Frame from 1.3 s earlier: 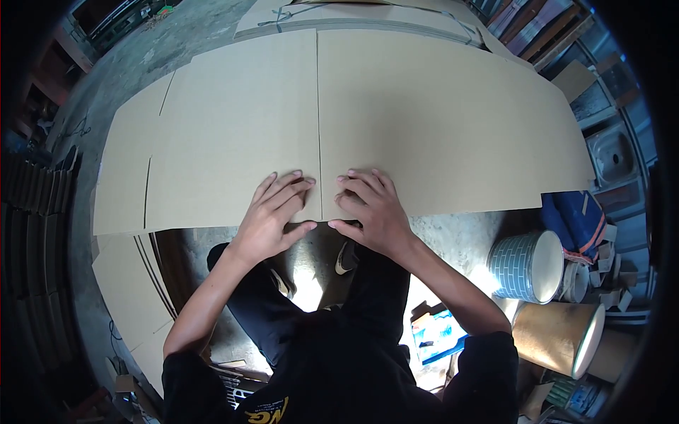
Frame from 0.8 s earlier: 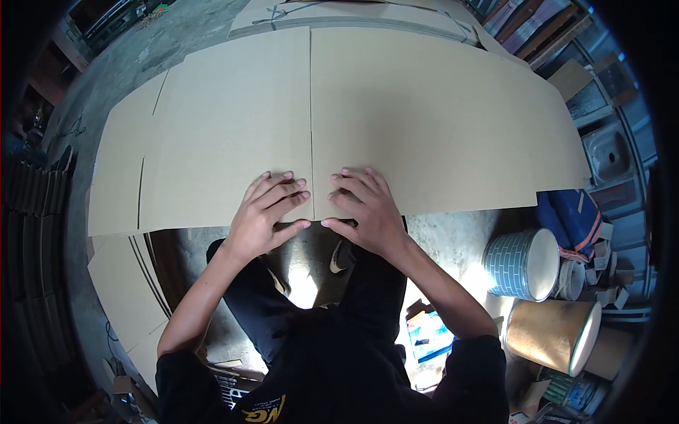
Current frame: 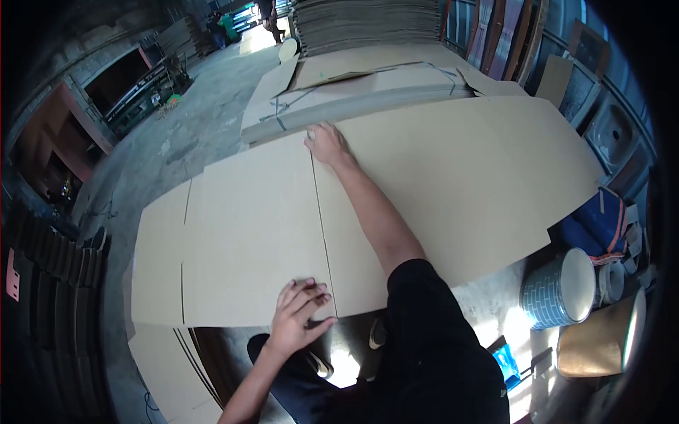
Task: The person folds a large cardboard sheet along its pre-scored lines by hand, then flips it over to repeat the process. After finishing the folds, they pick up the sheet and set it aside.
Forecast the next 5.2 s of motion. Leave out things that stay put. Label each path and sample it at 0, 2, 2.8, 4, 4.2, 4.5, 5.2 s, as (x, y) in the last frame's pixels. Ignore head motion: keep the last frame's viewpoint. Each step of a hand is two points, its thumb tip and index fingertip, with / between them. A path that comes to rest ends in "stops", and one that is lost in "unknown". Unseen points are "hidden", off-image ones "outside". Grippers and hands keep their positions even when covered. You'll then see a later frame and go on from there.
large brown cardboard sheet: (331, 212) hidden (330, 220) (328, 229) (330, 229) (330, 230) (326, 225)

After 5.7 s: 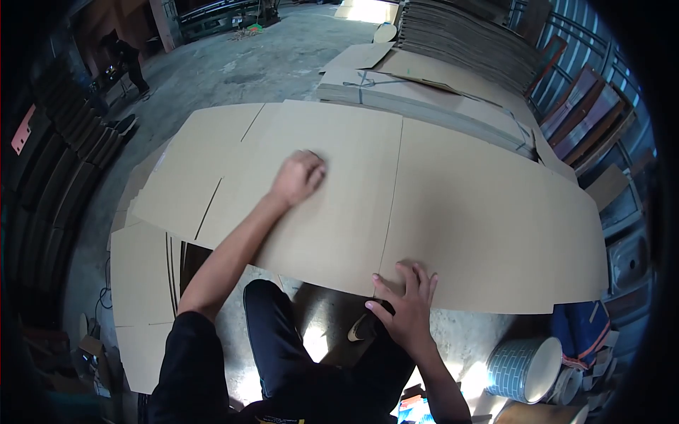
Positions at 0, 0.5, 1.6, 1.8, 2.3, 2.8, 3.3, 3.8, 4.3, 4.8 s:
large brown cardboard sheet: (399, 201) (401, 200) (394, 201) (396, 199) (395, 201) (386, 205) (392, 204) (404, 208) (403, 212) (403, 214)
left hand: (318, 172)/(318, 168) (257, 133)/(265, 129) (276, 139)/(271, 131) (277, 139)/(268, 130) (279, 140)/(271, 129) (279, 139)/(272, 130) (279, 140)/(275, 126) (357, 302)/(366, 280) (355, 296)/(361, 287) (357, 297)/(362, 287)
right hand: (369, 306)/(376, 281) (372, 300)/(374, 280) (416, 204)/(439, 177) (398, 158)/(434, 142) (387, 167)/(428, 147) unknown

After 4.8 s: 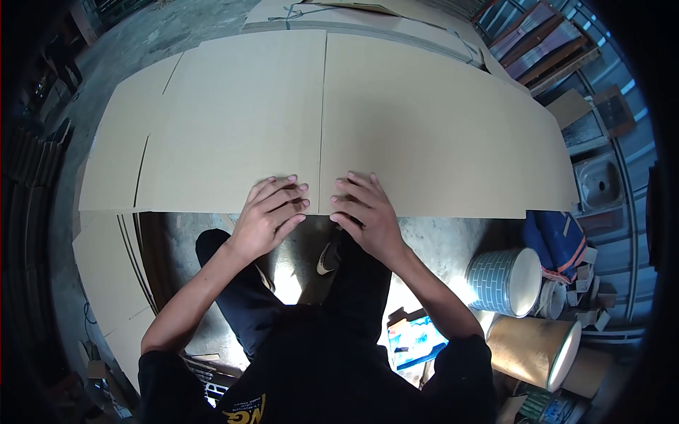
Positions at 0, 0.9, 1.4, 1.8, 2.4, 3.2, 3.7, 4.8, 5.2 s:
large brown cardboard sheet: (334, 117) (335, 117) (336, 116) (337, 116) (336, 103) (329, 108) (327, 110) (327, 114) (327, 120)
left hand: (301, 218)/(304, 204) (305, 216)/(306, 203) (311, 216)/(305, 203) (310, 216)/(305, 204) (311, 44)/(309, 41) (307, 43)/(306, 36) stops
right hand: (336, 219)/(337, 203) (333, 215)/(336, 199) (334, 216)/(331, 195) (326, 221)/(321, 198) (323, 220)/(318, 197) (340, 38)/(344, 38) (339, 37)/(342, 37) (322, 43)/(342, 38) (316, 64)/(322, 48)

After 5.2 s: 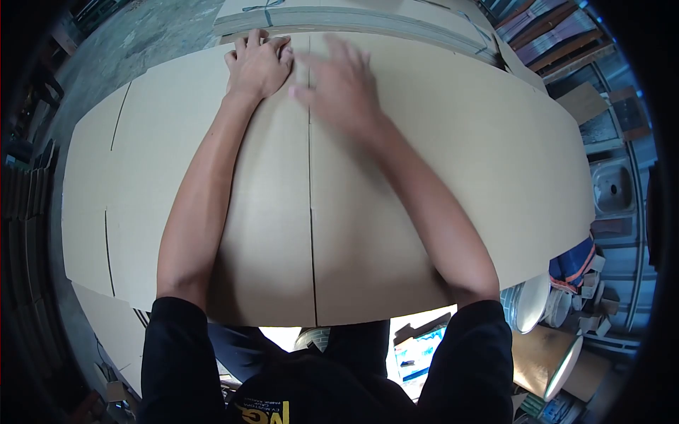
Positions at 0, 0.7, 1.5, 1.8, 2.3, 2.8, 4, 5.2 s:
large brown cardboard sheet: (321, 161) (332, 189) (331, 219) (331, 214) (331, 211) (334, 213) (327, 163) (328, 159)
left hand: (289, 50)/(285, 38) (303, 306)/(306, 283) (297, 329)/(305, 323) (297, 325)/(306, 320) (296, 326)/(306, 319) (300, 331)/(308, 322) (166, 139)/(159, 119) (169, 139)/(159, 116)
right hand: (298, 89)/(306, 62) (302, 236)/(304, 205) (338, 321)/(333, 300) (335, 319)/(332, 300) (332, 318)/(330, 299) (330, 320)/(331, 300) (543, 150)/(543, 156) (375, 301)/(379, 277)

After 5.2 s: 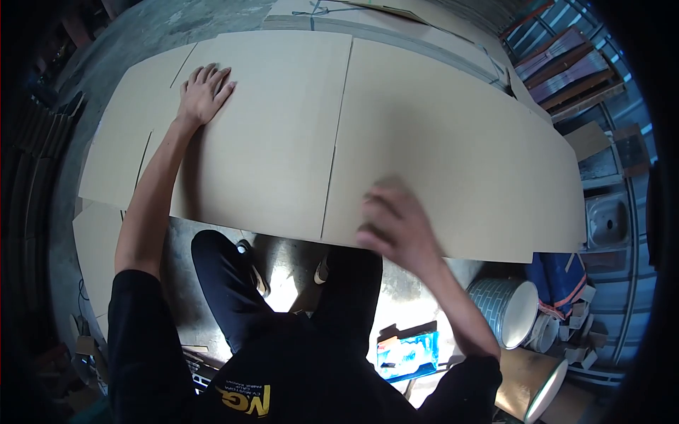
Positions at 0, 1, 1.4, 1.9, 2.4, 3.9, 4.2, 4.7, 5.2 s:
left hand: (229, 86)/(224, 69) (306, 246)/(315, 226) (313, 246)/(316, 226) (319, 248)/(323, 223) (317, 246)/(327, 218) unknown
right hand: (373, 225)/(378, 199) (329, 248)/(330, 232) (330, 247)/(333, 232) (351, 192)/(351, 171) (344, 46)/(362, 42) unknown

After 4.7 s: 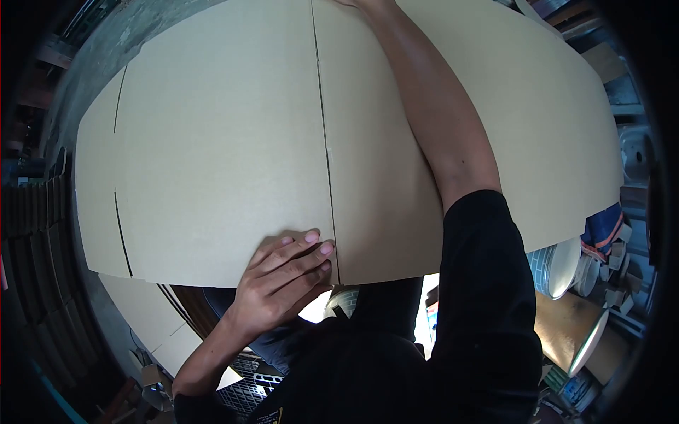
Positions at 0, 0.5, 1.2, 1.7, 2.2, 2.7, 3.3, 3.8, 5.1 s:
large brown cardboard sheet: (335, 119) (341, 129) (351, 148) (349, 148) (351, 146) (351, 142) (342, 137) (334, 110) (350, 129)

